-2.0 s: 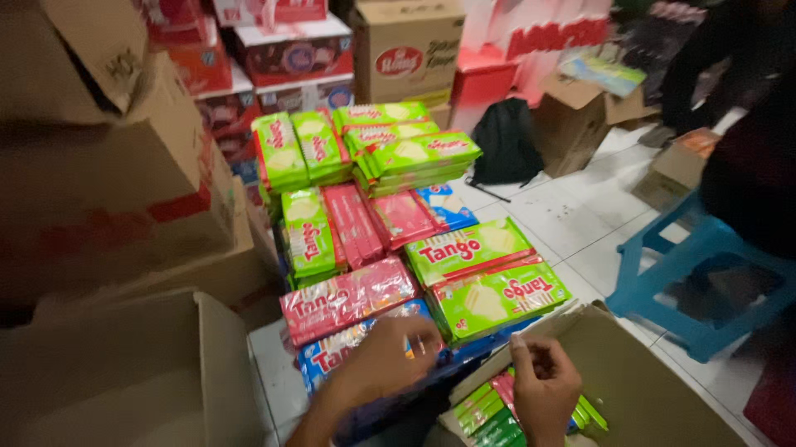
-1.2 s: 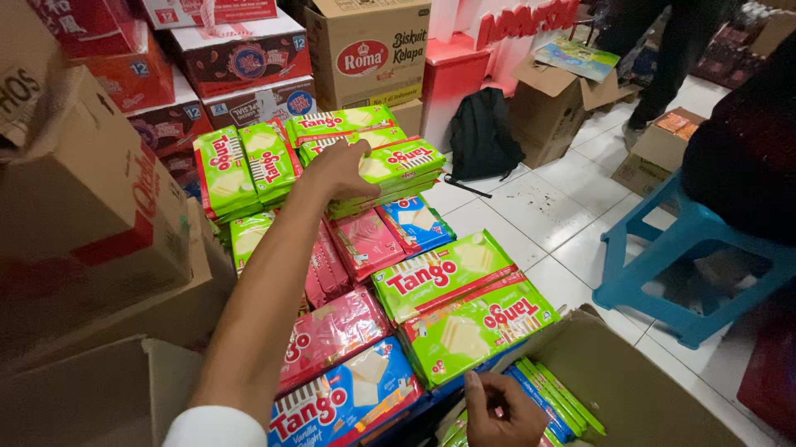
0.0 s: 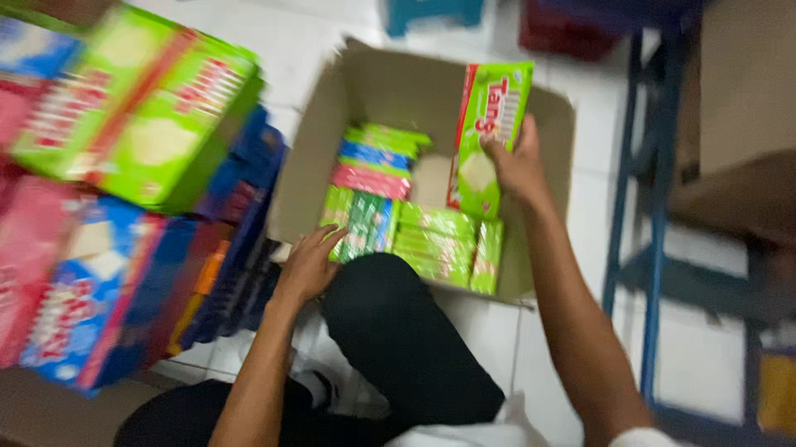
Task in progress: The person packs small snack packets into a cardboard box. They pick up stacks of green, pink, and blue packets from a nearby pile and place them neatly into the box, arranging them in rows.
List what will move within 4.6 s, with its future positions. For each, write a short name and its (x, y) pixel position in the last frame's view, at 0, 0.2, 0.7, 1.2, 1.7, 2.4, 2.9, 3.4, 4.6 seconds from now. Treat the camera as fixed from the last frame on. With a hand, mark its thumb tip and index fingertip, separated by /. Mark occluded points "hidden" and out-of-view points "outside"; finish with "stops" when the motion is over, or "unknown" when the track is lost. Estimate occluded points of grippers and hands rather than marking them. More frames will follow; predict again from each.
green Tango wafer packet: (491, 139) (514, 163) (504, 171) (459, 185) (445, 190) (440, 193) (452, 169) (429, 148) (497, 175)
left hand: (339, 259)/(350, 230) (340, 267)/(350, 258) (355, 285)/(362, 276) (347, 284)/(363, 276) (346, 286)/(361, 274) stops
right hand: (486, 136)/(502, 122) (511, 161)/(526, 148) (508, 185)/(514, 172) (454, 199)/(442, 187) (416, 206)/(431, 195) (434, 197)/(446, 198) (467, 180)/(478, 180) (426, 165)/(436, 158) (480, 201)/(492, 174)

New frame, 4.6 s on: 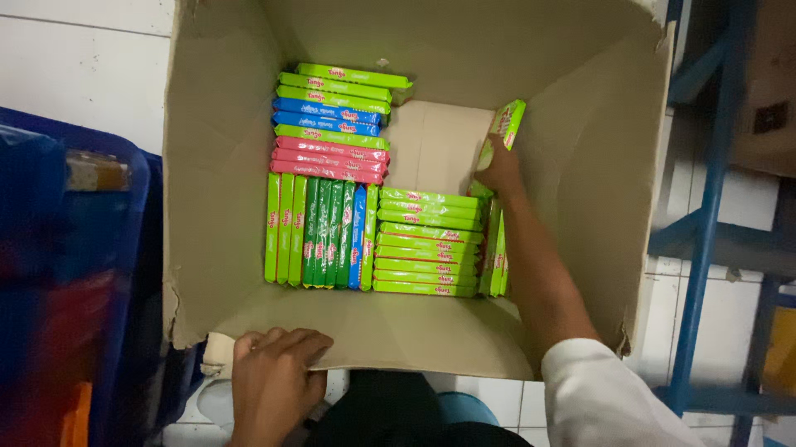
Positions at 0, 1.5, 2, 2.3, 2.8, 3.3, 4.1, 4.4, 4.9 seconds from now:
green Tango wafer packet: (500, 147) (429, 144) (439, 183) (437, 183) (435, 181) (433, 181) hidden hidden hidden
left hand: (313, 377)/(331, 347) (315, 370)/(336, 345) (320, 370)/(338, 343) (320, 371)/(337, 343) (322, 369)/(340, 347) (327, 366)/(339, 351) (342, 302)/(341, 287) (339, 313)/(333, 303) outside
right hand: (474, 175)/(489, 137) (461, 170)/(433, 153) (421, 198)/(425, 178) (410, 203)/(419, 175) (420, 198)/(429, 185) (410, 201)/(426, 175) (19, 408)/outside unknown

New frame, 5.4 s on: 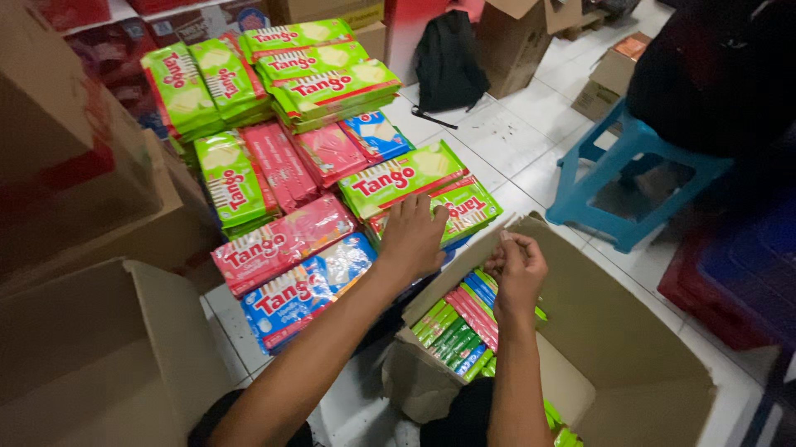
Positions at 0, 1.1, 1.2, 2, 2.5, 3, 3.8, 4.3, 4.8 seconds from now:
stack of green Tango wafer packets: (445, 216) (594, 325) (603, 345) (597, 387) stops
left hand: (439, 255)/(437, 213) (483, 345)/(478, 334) (476, 374)/(465, 373) (460, 382)/(446, 385) (452, 385)/(440, 391) (452, 381)/(445, 386) (454, 381)/(442, 385) stops
right hand: (505, 235)/(506, 236) (591, 324)/(620, 315) (595, 344)/(629, 331) (587, 383)/(618, 369) (582, 381)/(594, 363) (583, 387)/(598, 365) (574, 391)/(612, 381) (541, 359)/(550, 361) (535, 352)/(544, 355)

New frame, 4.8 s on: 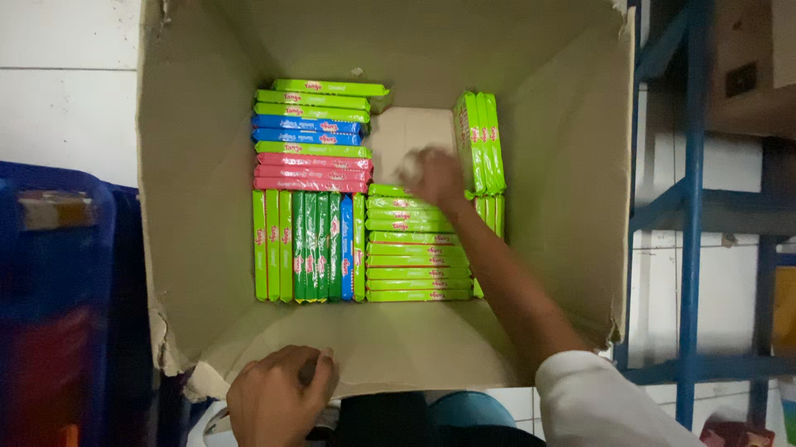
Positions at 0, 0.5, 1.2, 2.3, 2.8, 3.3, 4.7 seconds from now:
stack of green Tango wafer packets: outside outside outside outside outside (58, 76) (457, 127)
left hand: (325, 355)/(319, 364) (322, 358)/(318, 363) (320, 358)/(305, 370) outside outside unknown
right hand: (396, 172)/(409, 160) (469, 162)/(473, 126) (463, 174)/(466, 137) outside outside unknown

